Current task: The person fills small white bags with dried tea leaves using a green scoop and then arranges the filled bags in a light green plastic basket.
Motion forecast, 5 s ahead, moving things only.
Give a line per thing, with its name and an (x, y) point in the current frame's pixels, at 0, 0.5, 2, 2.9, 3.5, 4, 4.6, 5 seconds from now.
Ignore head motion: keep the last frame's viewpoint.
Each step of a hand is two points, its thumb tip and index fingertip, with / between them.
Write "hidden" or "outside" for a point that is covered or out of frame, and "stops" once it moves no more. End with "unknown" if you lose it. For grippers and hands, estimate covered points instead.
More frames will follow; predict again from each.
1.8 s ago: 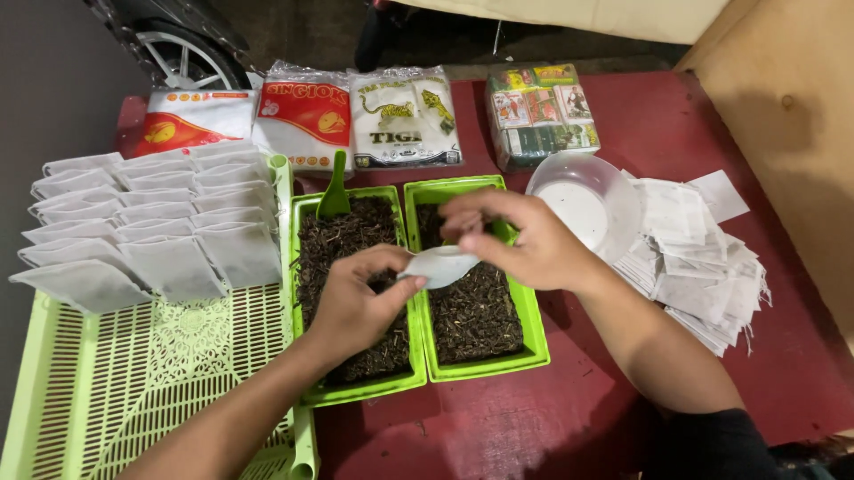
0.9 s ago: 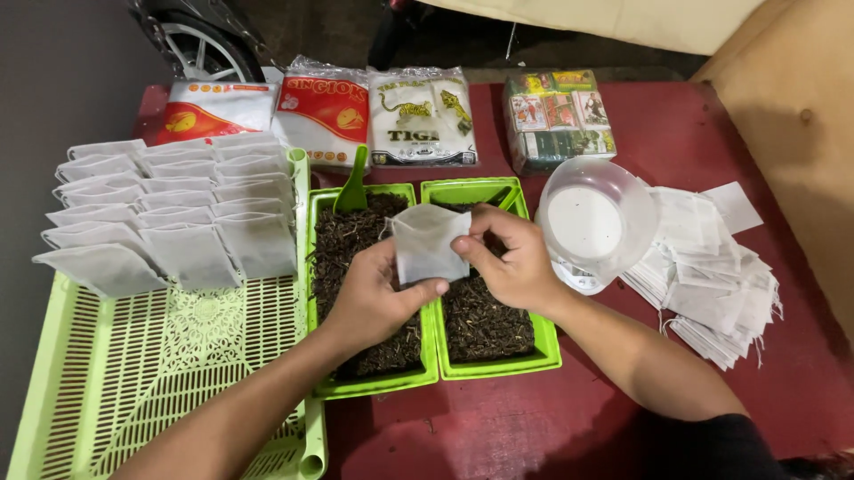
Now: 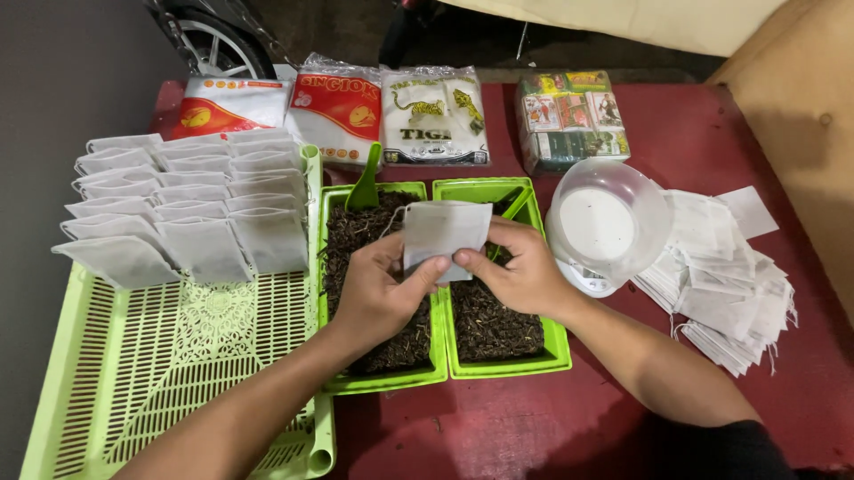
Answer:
white tea bag filled with leaves: (446, 239) (465, 225) (443, 235) (284, 298) (261, 293) (279, 262) (274, 255) (271, 257)
left hand: (451, 260)/(448, 257) (457, 280)/(434, 250) (451, 269)/(444, 235) (283, 349)/(277, 319) (263, 330)/(258, 309) (256, 287)/(257, 278) (250, 280)/(248, 270) (242, 278)/(242, 270)
right hand: (455, 251)/(446, 237) (476, 235)/(477, 224) (461, 244)/(453, 230) (285, 334)/(275, 314) (268, 304)/(262, 298) (285, 258)/(271, 243) (289, 251)/(296, 246) (277, 235)/(285, 230)

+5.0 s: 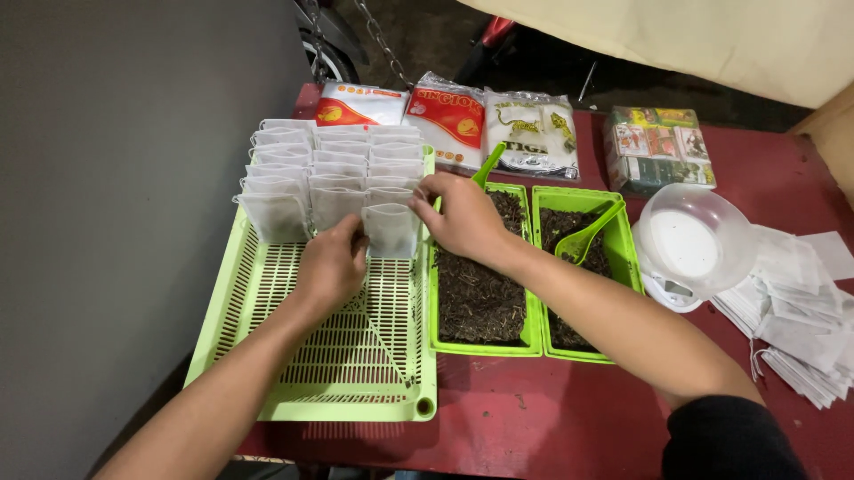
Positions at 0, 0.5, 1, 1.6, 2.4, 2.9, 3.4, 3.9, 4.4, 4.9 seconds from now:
empty white drawstring tea bag: hidden hidden hidden hidden hidden hidden hidden hidden (840, 233) (605, 219)
left hand: (365, 243)/(365, 237) (362, 237)/(362, 230) (371, 246)/(357, 224) (380, 245)/(377, 229) (779, 279)/(795, 265) (789, 280)/(819, 248) (756, 279)/(779, 249) (769, 277)/(792, 255) (834, 257)/outside (596, 217)/(590, 215)
right hand: (412, 206)/(416, 205) (464, 194)/(450, 169) (415, 219)/(419, 206) (437, 218)/(438, 215) (827, 273)/(823, 254) (800, 278)/(807, 275) (754, 285)/(761, 271) (766, 287)/(772, 286) outside (632, 205)/(635, 194)

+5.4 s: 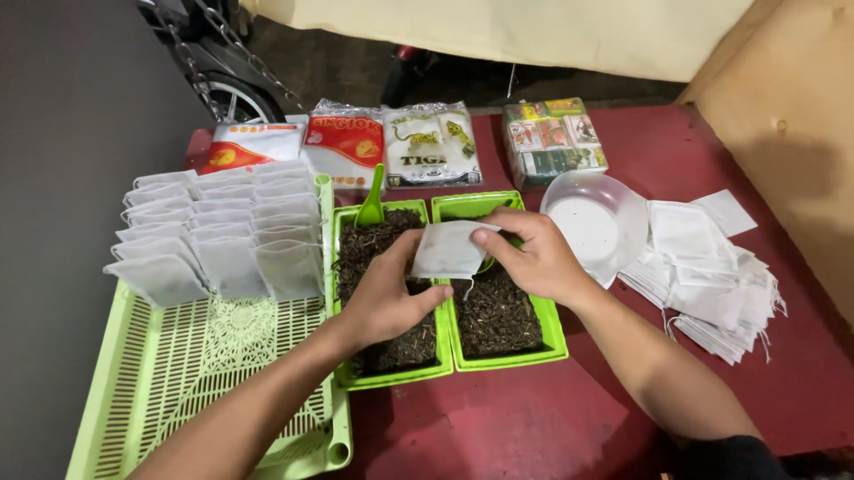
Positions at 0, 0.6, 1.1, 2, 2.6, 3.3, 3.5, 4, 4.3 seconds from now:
empty white drawstring tea bag: (451, 249) (463, 227) (468, 235) (441, 243) (449, 234) (500, 261) (493, 283) (477, 266) (475, 259)
left hand: (450, 286)/(443, 235) (435, 271)/(421, 234) (443, 269)/(446, 265) (451, 279)/(452, 285) (444, 275)/(449, 263) (495, 321)/(467, 208) (514, 307)/(500, 232) (484, 284)/(474, 244) (492, 277)/(469, 244)
right hand: (477, 232)/(470, 239) (474, 247)/(469, 242) (482, 251)/(481, 254) (461, 278)/(455, 273) (470, 270)/(471, 270) (531, 261)/(525, 262) (506, 270)/(506, 279) (489, 259)/(490, 236) (493, 257)/(493, 253)

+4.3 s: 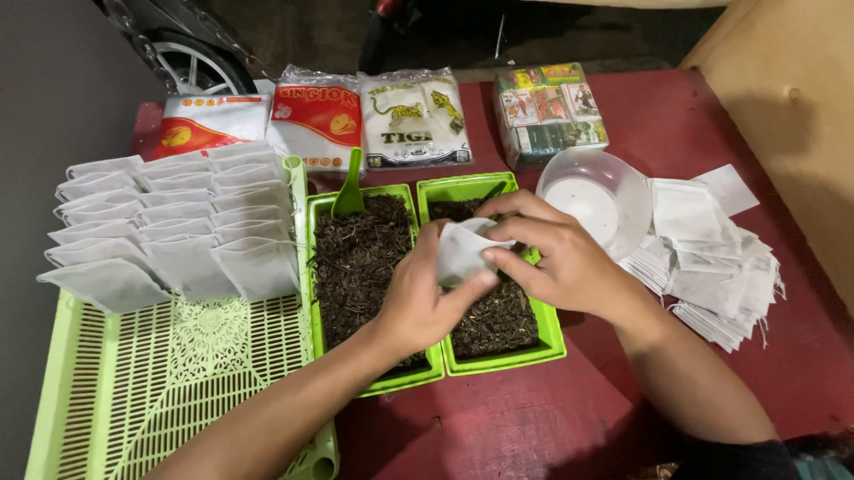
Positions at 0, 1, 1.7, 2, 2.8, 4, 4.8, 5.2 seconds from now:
empty white drawstring tea bag: (466, 253) (474, 246) (465, 219) (469, 229) (479, 273) (473, 261) stops
left hand: (485, 272)/(460, 235) (440, 242)/(448, 242) (443, 243)/(448, 242) (452, 252)/(448, 254) (443, 250)/(445, 247) (456, 251)/(456, 268) (455, 251)/(449, 270) (458, 255)/(446, 276)
right hand: (486, 252)/(486, 246) (500, 244)/(502, 243) (506, 259)/(483, 218) (497, 259)/(476, 221) (490, 256)/(478, 241) (486, 262)/(479, 227) (480, 255)/(472, 240) (481, 249)/(474, 233)

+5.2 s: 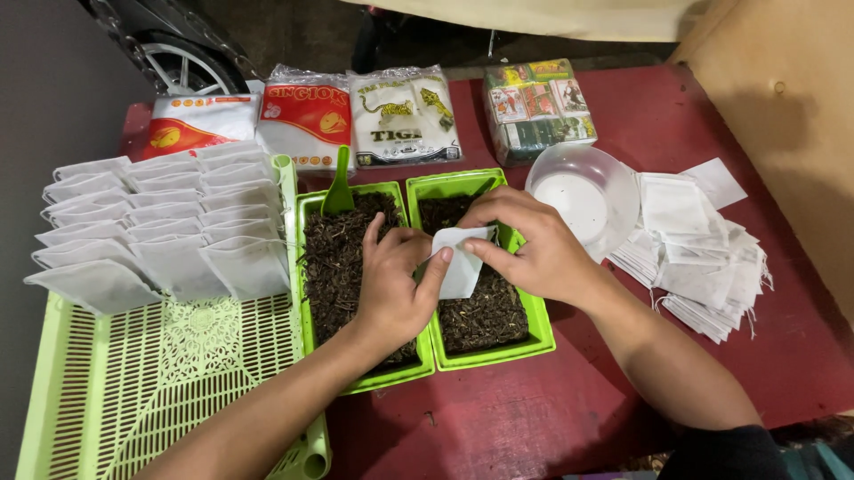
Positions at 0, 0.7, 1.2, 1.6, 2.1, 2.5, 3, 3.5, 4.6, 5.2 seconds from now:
empty white drawstring tea bag: (458, 261) (457, 262) (447, 253) (428, 260) (432, 275) (436, 271) (431, 266) (429, 259) (414, 260) (409, 260)
green plastic scoop: (478, 213) (478, 213) (478, 213) (478, 213) (478, 213) (478, 213) (478, 213) (467, 233) (474, 269) (460, 269)
left hand: (446, 250)/(435, 271) (451, 257)/(440, 268) (469, 285)/(439, 202) (444, 284)/(438, 236) (439, 285)/(446, 244) (449, 291)/(453, 235) (434, 275)/(445, 237) (426, 274)/(429, 237) (427, 262)/(416, 237) (423, 262)/(415, 240)
right hand: (468, 244)/(461, 227) (464, 260)/(461, 248) (456, 288)/(439, 265) (468, 285)/(443, 269) (462, 298)/(431, 289) (467, 304)/(433, 290) (469, 321)/(432, 268) (485, 229)/(474, 217) (495, 246)/(500, 247) (469, 256)/(468, 251)

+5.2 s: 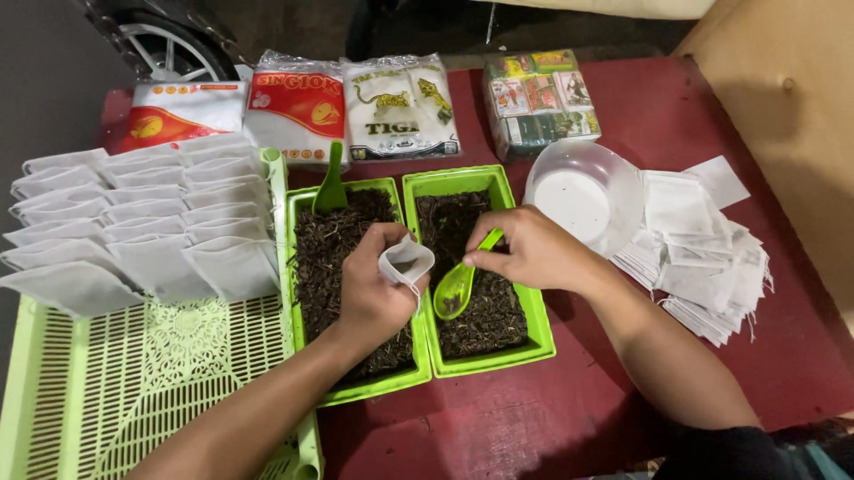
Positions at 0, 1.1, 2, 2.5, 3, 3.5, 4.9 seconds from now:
green plastic scoop: (460, 280) (459, 228) (455, 267) (467, 211) (480, 199) (458, 236) (505, 207)
right hand: (468, 260)/(467, 255) (473, 208)/(471, 200) (458, 239)/(456, 231) (480, 204)/(486, 200) (495, 199)/(491, 194) (467, 218)/(464, 222) (520, 168)/(513, 186)

